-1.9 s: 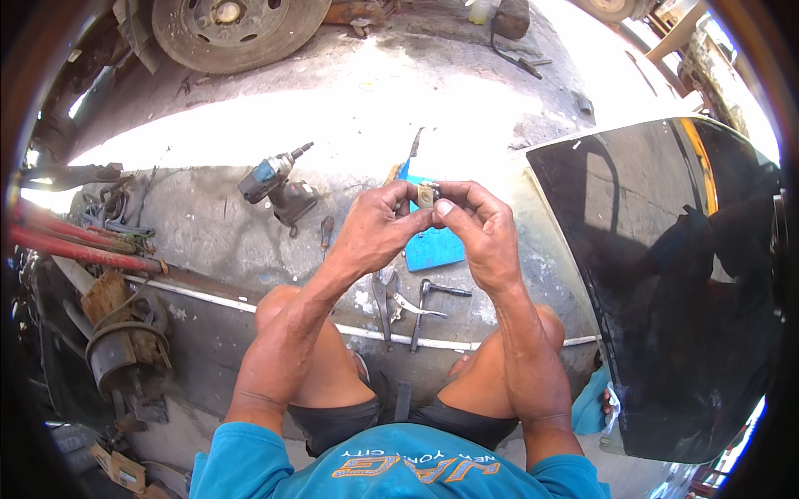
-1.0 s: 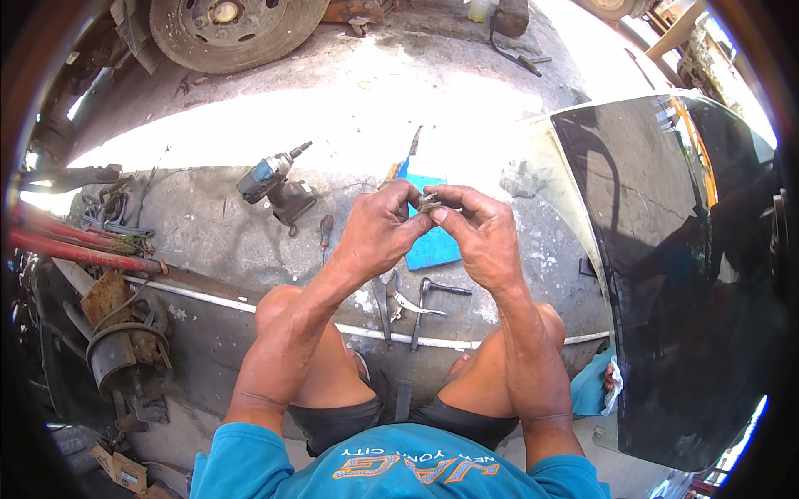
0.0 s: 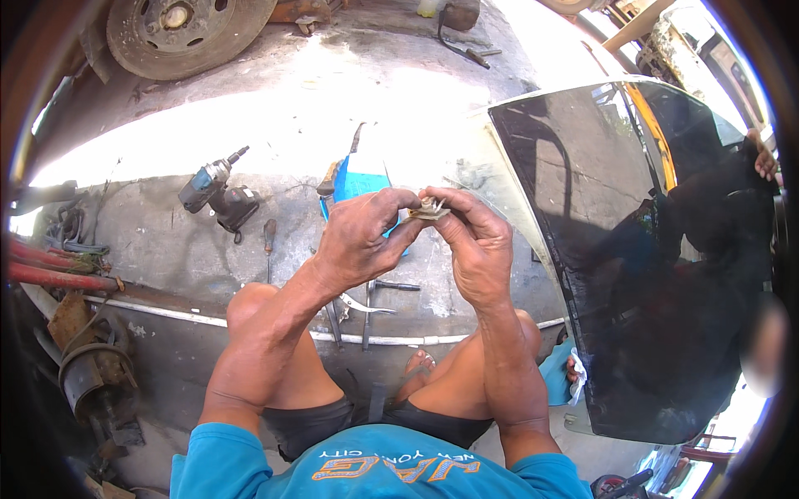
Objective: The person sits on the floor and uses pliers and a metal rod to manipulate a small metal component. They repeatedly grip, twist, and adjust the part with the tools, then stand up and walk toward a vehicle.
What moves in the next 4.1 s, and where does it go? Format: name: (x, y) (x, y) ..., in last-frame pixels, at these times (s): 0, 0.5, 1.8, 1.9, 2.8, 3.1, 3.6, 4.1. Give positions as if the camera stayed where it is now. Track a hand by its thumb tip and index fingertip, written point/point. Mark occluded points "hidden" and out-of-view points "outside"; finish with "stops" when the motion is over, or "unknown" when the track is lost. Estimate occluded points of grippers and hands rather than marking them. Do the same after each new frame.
small brass-colored metal bracket: (429, 208) (454, 210) (454, 210) (453, 210) (447, 198) (467, 187) (483, 169) (513, 169)
small metal bolt: hidden hidden hidden hidden hidden (417, 211) (348, 241) (315, 256)
left hand: (420, 225)/(415, 200) (443, 228)/(446, 204) (434, 221)/(446, 192) (433, 221)/(445, 193) (438, 202)/(446, 198) (375, 149)/(453, 193) (350, 186)/(361, 196) (325, 215)/(304, 187)
right hand: (435, 216)/(428, 191) (460, 215)/(452, 193) (454, 217)/(453, 189) (453, 217)/(452, 189) (446, 214)/(451, 187) (469, 200)/(469, 179) (488, 190)/(486, 168) (521, 190)/(515, 166)

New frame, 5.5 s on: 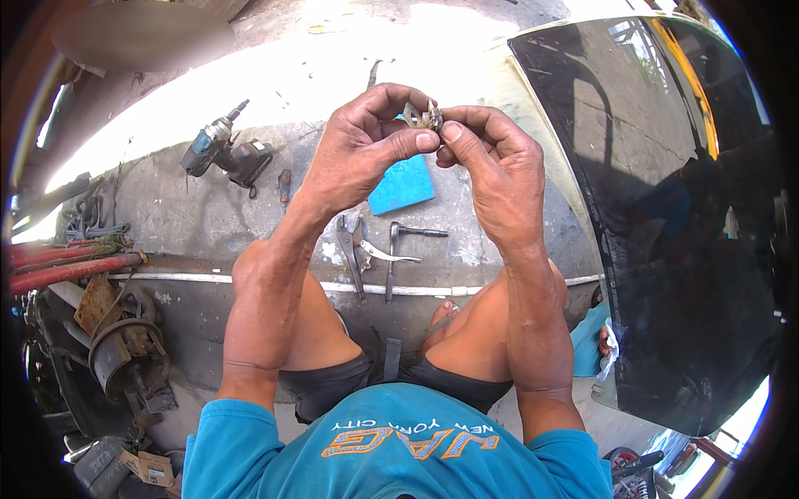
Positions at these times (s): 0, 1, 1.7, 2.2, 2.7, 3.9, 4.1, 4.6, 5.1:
small brass-colored metal bracket: (424, 119) (432, 124) (442, 134) (441, 135) (439, 131) (445, 137) (445, 142) (448, 136) (442, 148)
left hand: (433, 140)/(428, 107) (437, 148)/(435, 121) (450, 158)/(444, 129) (446, 158)/(441, 130) (445, 153)/(445, 118) (449, 162)/(453, 121) (450, 166)/(456, 125) (448, 159)/(442, 127) (443, 170)/(437, 139)
right hand: (449, 126)/(441, 116) (458, 126)/(445, 123) (466, 132)/(450, 133) (469, 133)/(449, 133) (471, 133)/(452, 130) (463, 132)/(452, 132) (459, 136)/(450, 138) (464, 141)/(451, 131) (468, 151)/(457, 135)

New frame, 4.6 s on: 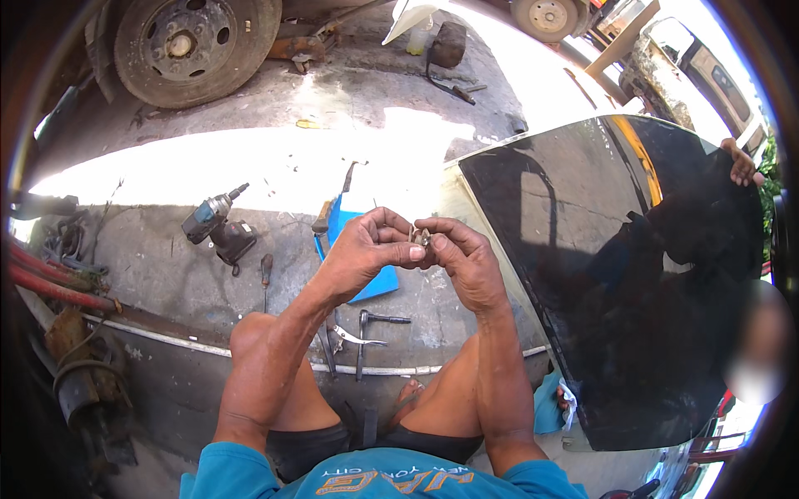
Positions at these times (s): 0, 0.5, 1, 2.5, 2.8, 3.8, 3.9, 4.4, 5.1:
small brass-colored metal bracket: (419, 237) (417, 247) (416, 245) (381, 212) (303, 187) (323, 194) (339, 192) (370, 212) (367, 208)
small metal bolt: hidden hidden hidden hidden (290, 297) hidden hidden hidden (364, 213)
left hand: (421, 255)/(414, 230) (418, 263)/(413, 240) (421, 264)/(412, 239) (382, 230)/(372, 204) (302, 193)/(305, 187) (324, 202)/(323, 186) (338, 202)/(337, 185) (372, 220)/(369, 204) (372, 219)/(361, 199)
right hand: (432, 241)/(421, 233) (435, 248)/(427, 237) (435, 245)/(431, 237) (387, 223)/(387, 198) (330, 209)/(333, 188) (336, 260)/(338, 253) (371, 229)/(372, 219) (381, 227)/(380, 214) (377, 220)/(387, 216)

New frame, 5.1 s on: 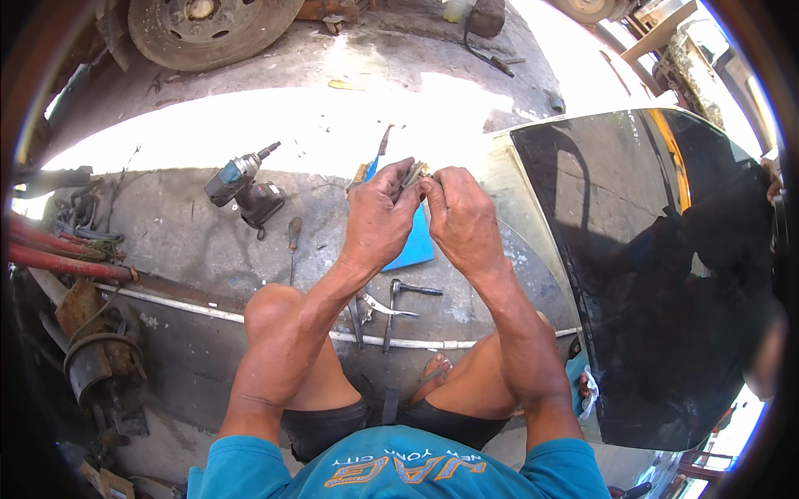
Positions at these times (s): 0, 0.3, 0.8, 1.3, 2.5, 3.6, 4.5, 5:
small brass-colored metal bracket: (416, 173) (413, 176) (414, 174) (416, 176) (420, 174) (420, 173) (418, 179) (387, 148)
small metal bolt: (424, 178) (426, 184) (425, 183) (429, 182) (432, 181) hidden hidden (389, 154)
left hand: (421, 185)/(408, 163) (414, 188)/(404, 163) (412, 185)/(407, 158) (414, 187)/(410, 158) (415, 188)/(412, 157) (416, 183)/(414, 157) (414, 189)/(415, 168) (383, 158)/(387, 141)
right hand: (428, 186)/(439, 183) (427, 191)/(437, 187) (425, 187)/(434, 192) (436, 178)/(424, 206) (441, 176)/(423, 207) (432, 177)/(425, 202) (426, 181)/(432, 200) (368, 287)/(383, 275)

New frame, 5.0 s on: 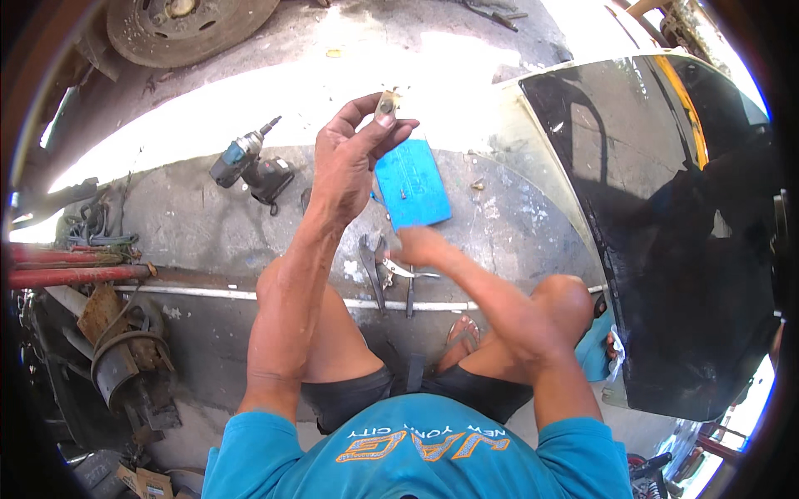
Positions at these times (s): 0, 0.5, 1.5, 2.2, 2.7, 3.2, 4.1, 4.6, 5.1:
small brass-colored metal bracket: (388, 105) (378, 105) (420, 124) (438, 141) (441, 146) (446, 151) (483, 143) (478, 148) (469, 163)
locking pliers: (377, 264) (370, 281) outside (574, 275) (561, 265) (507, 243) (522, 215) (522, 218) (547, 221)
left hand: (384, 115)/(387, 99) (361, 107)/(388, 96) (423, 142)/(426, 120) (444, 157)/(440, 134) (447, 164)/(443, 140) (454, 170)/(449, 141) (475, 228)/(438, 167) (472, 289)/(453, 226) (457, 264)/(450, 231)
right hand: (386, 251)/(400, 238) (370, 292)/(380, 292) (453, 260)/(419, 242) (426, 250)/(448, 180) (428, 246)/(448, 182) (436, 250)/(454, 184) (454, 227)/(461, 190) (446, 219)/(455, 193) (430, 203)/(446, 205)

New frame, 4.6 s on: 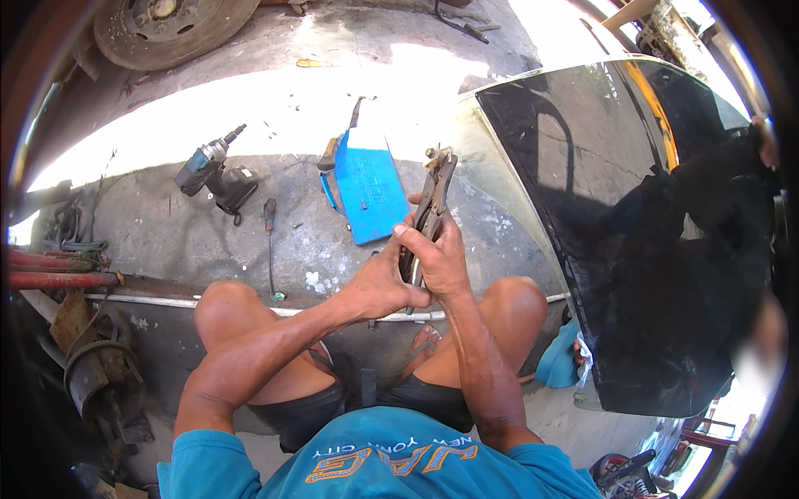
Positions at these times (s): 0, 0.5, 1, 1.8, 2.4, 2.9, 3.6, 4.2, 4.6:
small brass-colored metal bracket: (437, 157) (429, 173) (443, 159) (316, 75) (371, 101) (436, 174) (434, 195) (351, 160) (364, 172)
locking pliers: (429, 210) (422, 210) (430, 200) (294, 127) (341, 144) (387, 204) (391, 206) (316, 165) (329, 175)
ratchet wrench with extension and socket: (372, 323) (372, 323) (372, 323) (377, 268) (408, 270) (429, 250) (439, 259) (497, 290) (477, 294)
small metal bolt: hidden hidden hidden hidden (384, 97) (449, 172) (445, 199) (367, 163) (377, 177)
left hand: (431, 298)/(413, 236) (417, 273)/(410, 241) (426, 273)/(415, 251) (334, 151)/(330, 145) (367, 181)/(358, 180) (418, 235)/(398, 232) (409, 246)/(397, 228) (346, 189)/(315, 204) (357, 207)/(328, 213)
right hand: (404, 228)/(414, 203) (389, 213)/(405, 214) (402, 197)/(403, 210) (378, 257)/(404, 251) (400, 274)/(416, 249) (445, 251)/(421, 218) (416, 247)/(409, 249) (463, 273)/(483, 258) (448, 274)/(462, 264)

